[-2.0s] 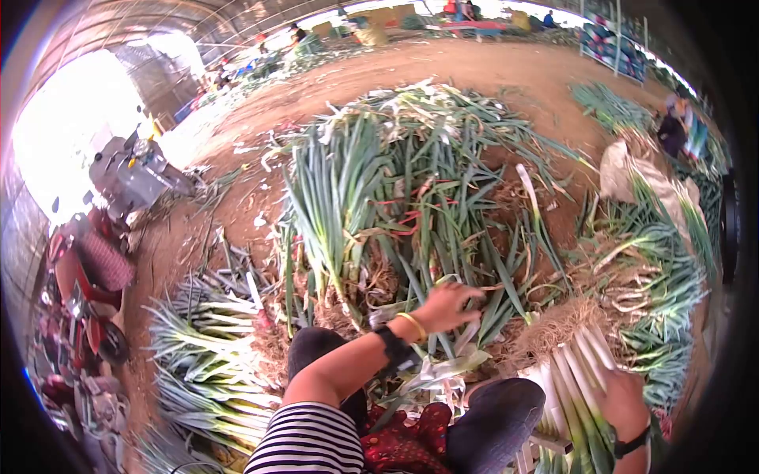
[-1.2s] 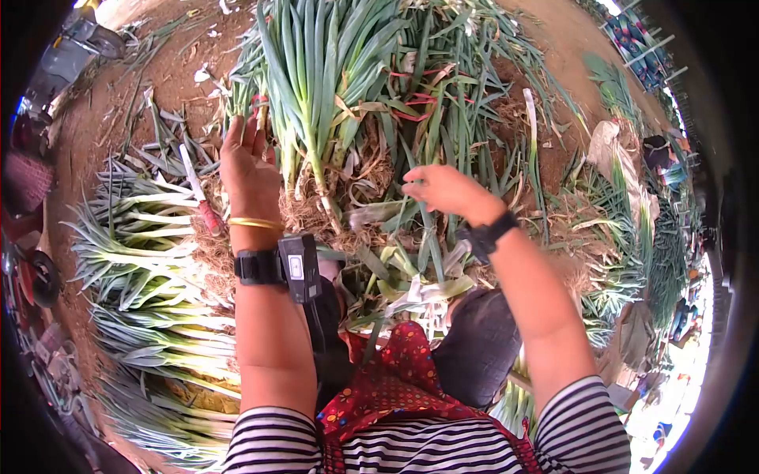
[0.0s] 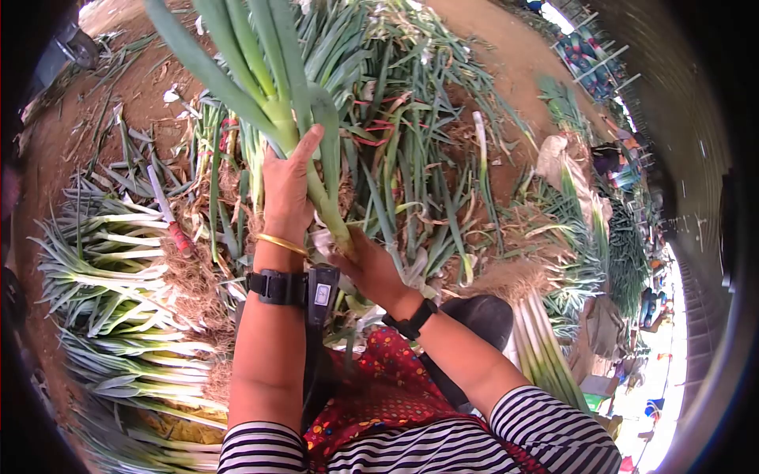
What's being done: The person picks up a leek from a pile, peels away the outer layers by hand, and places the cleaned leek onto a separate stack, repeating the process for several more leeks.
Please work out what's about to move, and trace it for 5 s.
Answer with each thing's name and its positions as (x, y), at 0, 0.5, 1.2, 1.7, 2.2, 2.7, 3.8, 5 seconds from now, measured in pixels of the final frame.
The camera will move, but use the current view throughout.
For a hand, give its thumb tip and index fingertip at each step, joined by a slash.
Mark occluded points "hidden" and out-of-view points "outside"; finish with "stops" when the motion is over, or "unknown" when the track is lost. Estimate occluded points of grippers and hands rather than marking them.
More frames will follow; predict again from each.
leek with fanned leaves: (296, 152) (254, 190) (192, 209) (233, 202) (288, 192) (300, 191) (252, 176) (350, 192)
left hand: (318, 132)/(305, 127) (280, 156)/(263, 158) (189, 168)/(179, 191) (236, 182)/(250, 148) (246, 144)/(273, 144) (271, 145)/(299, 143) (229, 147)/(242, 154) (351, 168)/(372, 181)
right hand: (331, 251)/(343, 224) (459, 232)/(444, 243) (584, 308)/(572, 305) (388, 299)/(386, 259) (391, 276)/(381, 264) (394, 265)/(389, 261) (471, 253)/(470, 250) (385, 229)/(377, 216)

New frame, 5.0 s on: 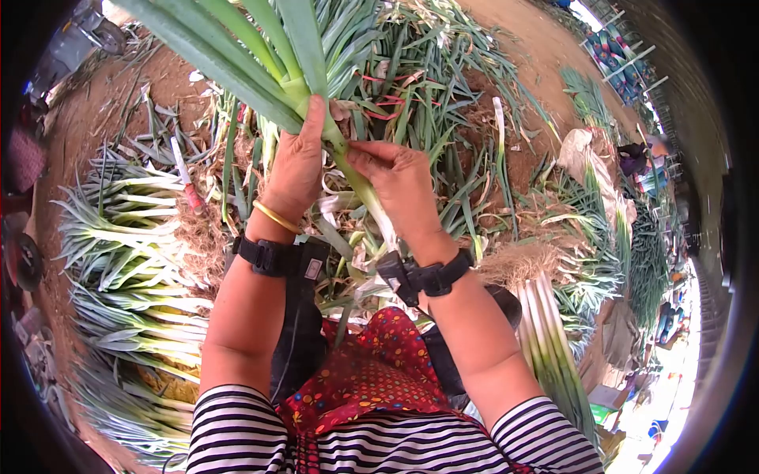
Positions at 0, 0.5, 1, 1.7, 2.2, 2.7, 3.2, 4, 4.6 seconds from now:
leek with fanned leaves: (326, 130) (336, 136) (290, 130) (308, 128) (331, 130) (334, 137) (335, 140) (246, 157) (242, 142)
left hand: (313, 96)/(338, 113) (326, 104)/(347, 123) (251, 92)/(289, 117) (295, 91)/(315, 112) (317, 94)/(330, 103) (320, 102)/(327, 112) (323, 103)/(332, 119) (209, 104)/(215, 118) (167, 111)/(202, 110)
right hand: (351, 158)/(348, 150) (373, 154)/(369, 160) (454, 204)/(450, 204) (342, 170)/(347, 156) (369, 164)/(370, 156) (370, 180)/(368, 165) (399, 169)/(389, 171) (432, 339)/(426, 334) (383, 251)/(373, 236)

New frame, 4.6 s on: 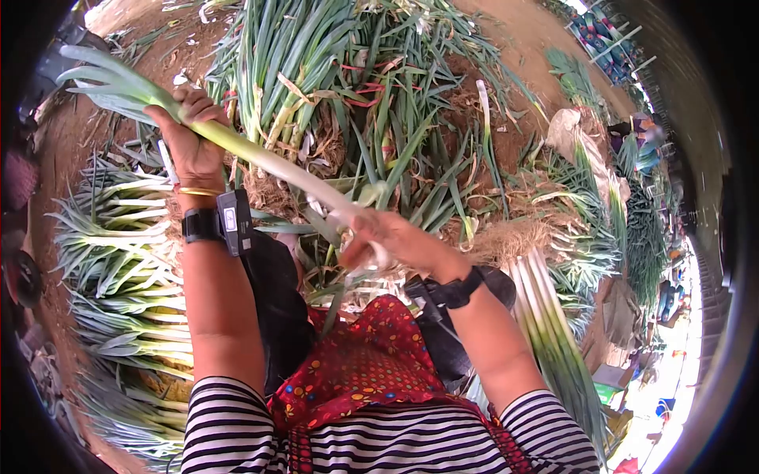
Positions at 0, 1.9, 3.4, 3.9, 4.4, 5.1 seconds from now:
leek with fanned leaves: (219, 134) (206, 146) (125, 212) stops
thick leek with broad leaves: (291, 109) (291, 109) (290, 128) (337, 114) (349, 148) (358, 147)
left hand: (146, 107)/(177, 103) (147, 113)/(168, 102) (272, 161)/(268, 157) (324, 147)/(328, 145) (313, 90)/(337, 101) (372, 125)/(375, 114)
right hand: (357, 225)/(349, 214) (448, 203)/(447, 200) (365, 266)/(364, 259) (348, 134)/(333, 146) (357, 285)/(353, 230) (398, 132)/(404, 141)

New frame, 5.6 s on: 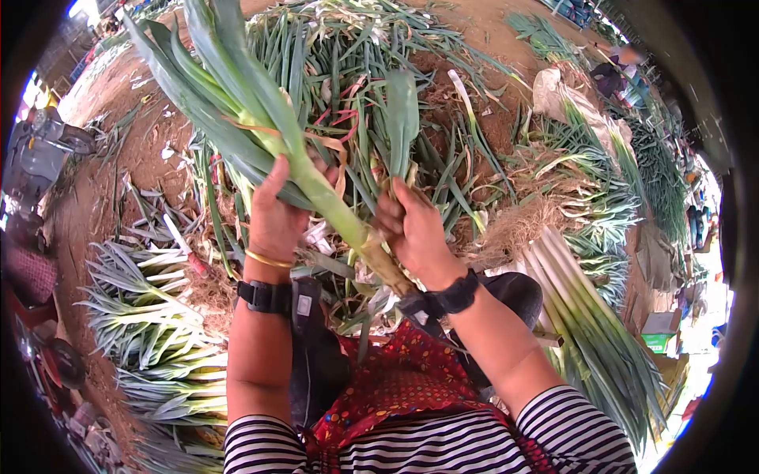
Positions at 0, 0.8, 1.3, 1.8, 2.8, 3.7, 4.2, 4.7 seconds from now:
thick leek with broad leaves: (304, 175) (210, 202) (293, 182) (292, 182) (270, 165) (224, 182) (274, 177) (281, 170)
left hand: (281, 155)/(303, 143) (178, 172)/(190, 165) (278, 165)/(292, 155) (267, 156)/(288, 158) (259, 143)/(264, 135) (172, 169)/(205, 141) (256, 147)/(254, 145) (288, 149)/(291, 144)
right hand: (403, 179)/(398, 193) (458, 348)/(467, 323) (298, 163)/(300, 140) (484, 156)/(487, 156) (336, 284)/(335, 282) (360, 235)/(364, 204) (334, 217)/(333, 209) (386, 191)/(369, 190)

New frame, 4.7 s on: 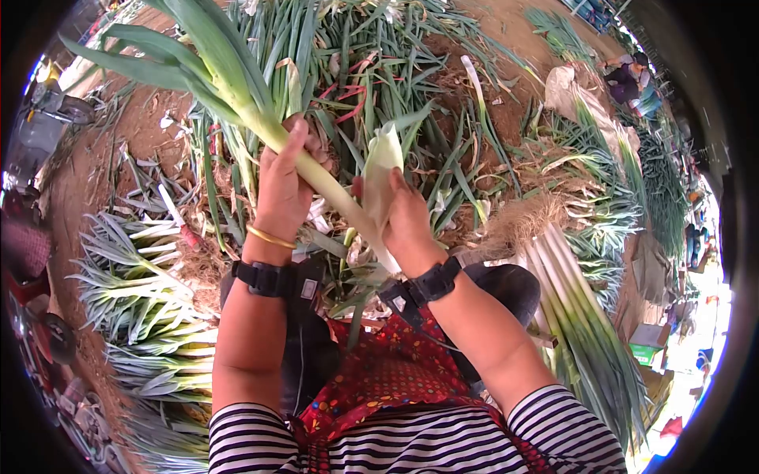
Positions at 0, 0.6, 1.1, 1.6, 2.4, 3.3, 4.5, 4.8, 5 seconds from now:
thick leek with broad leaves: (282, 142) (247, 171) (207, 177) (143, 242) (142, 390) hidden hidden hidden hidden
leek with long slender leaves: hidden hidden hidden (226, 168) (226, 168) (226, 168) (262, 132) (264, 133) (248, 172)
left hand: (292, 119)/(296, 114) (216, 115)/(214, 132) (178, 133)/(183, 150) (97, 224)/(109, 233) (120, 376)/(126, 381) (138, 287)/(134, 293) (282, 167)/(286, 172) (299, 181)/(303, 171) (251, 171)/(255, 178)
right hand: (393, 171)/(375, 169) (409, 290)/(439, 253) (422, 291)/(430, 254) (314, 285)/(313, 264) (372, 264)/(379, 263) (367, 247)/(370, 241) (374, 227)/(375, 226) (294, 170)/(288, 180) (299, 250)/(297, 230)

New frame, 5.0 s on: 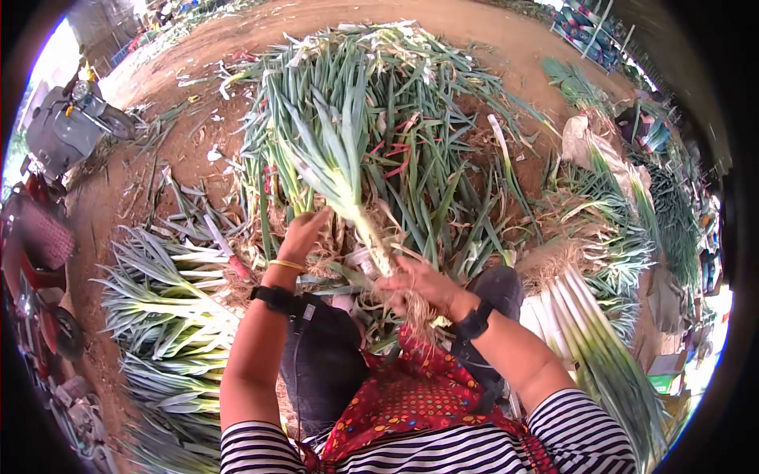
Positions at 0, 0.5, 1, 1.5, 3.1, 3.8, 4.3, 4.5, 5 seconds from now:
leek with long slender leaves: (353, 211) (362, 216) (351, 205) (322, 210) (293, 221) (348, 203) (354, 205) (354, 202) (341, 208)
left hand: (332, 212)/(330, 219) (365, 198)/(359, 186) (336, 191)/(349, 188) (331, 188)/(331, 190) (250, 188)/(275, 184) (327, 185)/(349, 179) (347, 188)/(355, 183) (355, 184)/(356, 178) (310, 176)/(342, 175)
right hand: (386, 277)/(377, 264) (412, 286)/(425, 249) (380, 225)/(385, 225) (432, 210)/(414, 222) (456, 296)/(460, 273) (381, 230)/(383, 219) (379, 223)/(370, 231) (374, 205)/(380, 207) (418, 208)/(410, 217)

